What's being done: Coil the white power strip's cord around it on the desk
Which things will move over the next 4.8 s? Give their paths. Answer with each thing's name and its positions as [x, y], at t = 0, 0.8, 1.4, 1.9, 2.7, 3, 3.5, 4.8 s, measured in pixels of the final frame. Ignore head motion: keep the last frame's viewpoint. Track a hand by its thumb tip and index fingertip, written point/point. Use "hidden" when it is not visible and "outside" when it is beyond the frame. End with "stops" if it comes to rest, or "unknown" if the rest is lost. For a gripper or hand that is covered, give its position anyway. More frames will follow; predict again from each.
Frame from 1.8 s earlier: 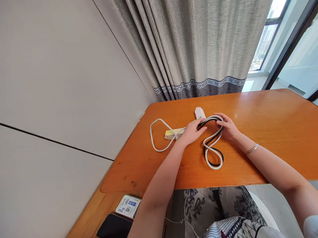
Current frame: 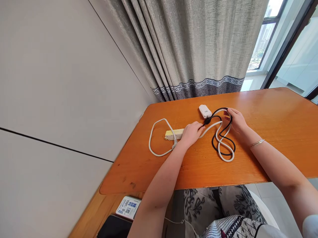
yellowed power strip with black cord: [179, 134] [166, 125] [167, 125] [169, 125] [169, 124] [170, 123] [171, 123] [173, 123]
white power strip with white cord: [205, 112] [202, 113] [202, 113] [202, 113] [202, 113] [202, 113] [201, 114] [195, 109]
left hand: [203, 127]/[204, 129] [145, 110]/[153, 111] [150, 108]/[156, 111] [153, 108]/[159, 110] [155, 108]/[159, 110] [157, 108]/[161, 110] [159, 108]/[163, 110] [163, 108]/[167, 110]
right hand: [226, 108]/[225, 110] [232, 110]/[233, 104] [222, 116]/[219, 115] [226, 113]/[227, 115] unknown

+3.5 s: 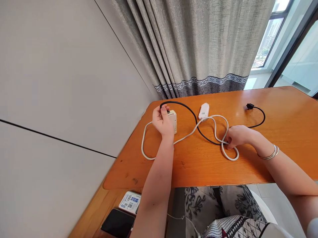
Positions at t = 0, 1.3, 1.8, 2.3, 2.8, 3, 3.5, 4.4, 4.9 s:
yellowed power strip with black cord: [173, 121] [175, 121] [177, 119] [179, 118] [180, 118] [180, 117] [178, 118] [180, 109] [191, 121]
white power strip with white cord: [204, 112] [198, 106] [199, 107] [199, 107] [194, 108] [194, 109] [211, 97] [203, 123] [215, 118]
left hand: [161, 105]/[165, 107] [165, 106]/[169, 108] [169, 107]/[171, 108] [173, 108]/[175, 108] [175, 109]/[177, 109] [175, 110]/[177, 109] [171, 107]/[174, 108] [159, 81]/[165, 85] [186, 84]/[186, 90]
right hand: [230, 147]/[233, 144] [236, 100]/[233, 108] [224, 114]/[229, 118] [218, 112]/[219, 111] [203, 114]/[194, 106] [199, 114]/[195, 106] [212, 105]/[210, 89] [207, 126]/[200, 118] [202, 109]/[206, 89]

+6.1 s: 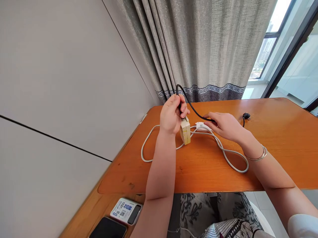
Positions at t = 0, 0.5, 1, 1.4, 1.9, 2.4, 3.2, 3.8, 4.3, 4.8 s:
yellowed power strip with black cord: [185, 131] [207, 142] [203, 147] [201, 148] [202, 152] [205, 145] [202, 143] [206, 155] [203, 151] [203, 152]
left hand: [178, 90]/[180, 101] [213, 106]/[211, 114] [216, 112]/[211, 124] [209, 105]/[202, 124] [207, 101]/[201, 123] [183, 88]/[191, 111] [204, 103]/[200, 118] [209, 106]/[207, 121] [215, 112]/[207, 125] [211, 105]/[205, 125]
right hand: [204, 122]/[202, 119] [211, 129]/[201, 127] [220, 114]/[216, 110] [218, 106]/[212, 105] [218, 105]/[209, 107] [208, 113]/[204, 110] [205, 132]/[205, 131] [216, 114]/[209, 105] [219, 115]/[210, 116] [223, 111]/[216, 121]

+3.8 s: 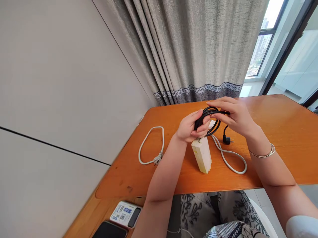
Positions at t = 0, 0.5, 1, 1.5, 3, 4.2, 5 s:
yellowed power strip with black cord: [202, 155] [199, 152] [198, 153] [200, 145] [194, 152] [199, 146] [198, 122]
left hand: [204, 105]/[202, 122] [209, 112]/[202, 125] [205, 105]/[199, 125] [178, 92]/[192, 110] [211, 111]/[206, 121] [187, 89]/[190, 113] [151, 93]/[161, 104]
right hand: [211, 113]/[204, 104] [214, 114]/[206, 115] [217, 111]/[212, 121] [203, 121]/[200, 115] [206, 123]/[205, 109] [215, 106]/[213, 86] [211, 127]/[207, 115]

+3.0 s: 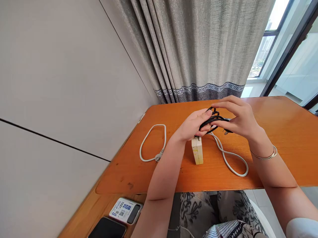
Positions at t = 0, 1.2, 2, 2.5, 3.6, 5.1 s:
yellowed power strip with black cord: [198, 150] [203, 144] [202, 120] [220, 107] [219, 107] [238, 101]
left hand: [217, 110]/[211, 120] [193, 87]/[194, 111] [155, 90]/[165, 101] [199, 95]/[195, 112] [208, 99]/[203, 111] [199, 102]/[197, 98]
right hand: [210, 122]/[209, 107] [220, 105]/[217, 85] [215, 126]/[211, 114] [223, 103]/[232, 75] [215, 104]/[213, 104] [236, 100]/[240, 100]

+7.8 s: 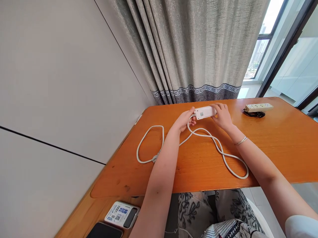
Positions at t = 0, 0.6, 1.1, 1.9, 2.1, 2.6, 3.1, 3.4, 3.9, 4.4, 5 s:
white power strip with white cord: [205, 112] [206, 107] [180, 107] [161, 105] [156, 104] [200, 106] [206, 109] [200, 110] [199, 107] [191, 107] [204, 106]
left hand: [195, 108]/[197, 116] [197, 101]/[201, 107] [164, 96]/[169, 97] [124, 94]/[128, 90] [134, 94]/[135, 88] [176, 99]/[187, 104] [212, 111]/[214, 120] [212, 109]/[215, 114] [202, 105]/[207, 107] [174, 95]/[173, 103] [180, 98]/[182, 111]
right hand: [213, 115]/[209, 106] [207, 115]/[210, 105] [197, 135]/[193, 137] [231, 100]/[230, 101] [221, 109]/[222, 109] [219, 133]/[219, 132] [215, 106]/[220, 109] [213, 112]/[210, 107] [203, 121]/[198, 112] [199, 138]/[203, 139] [215, 130]/[221, 132]

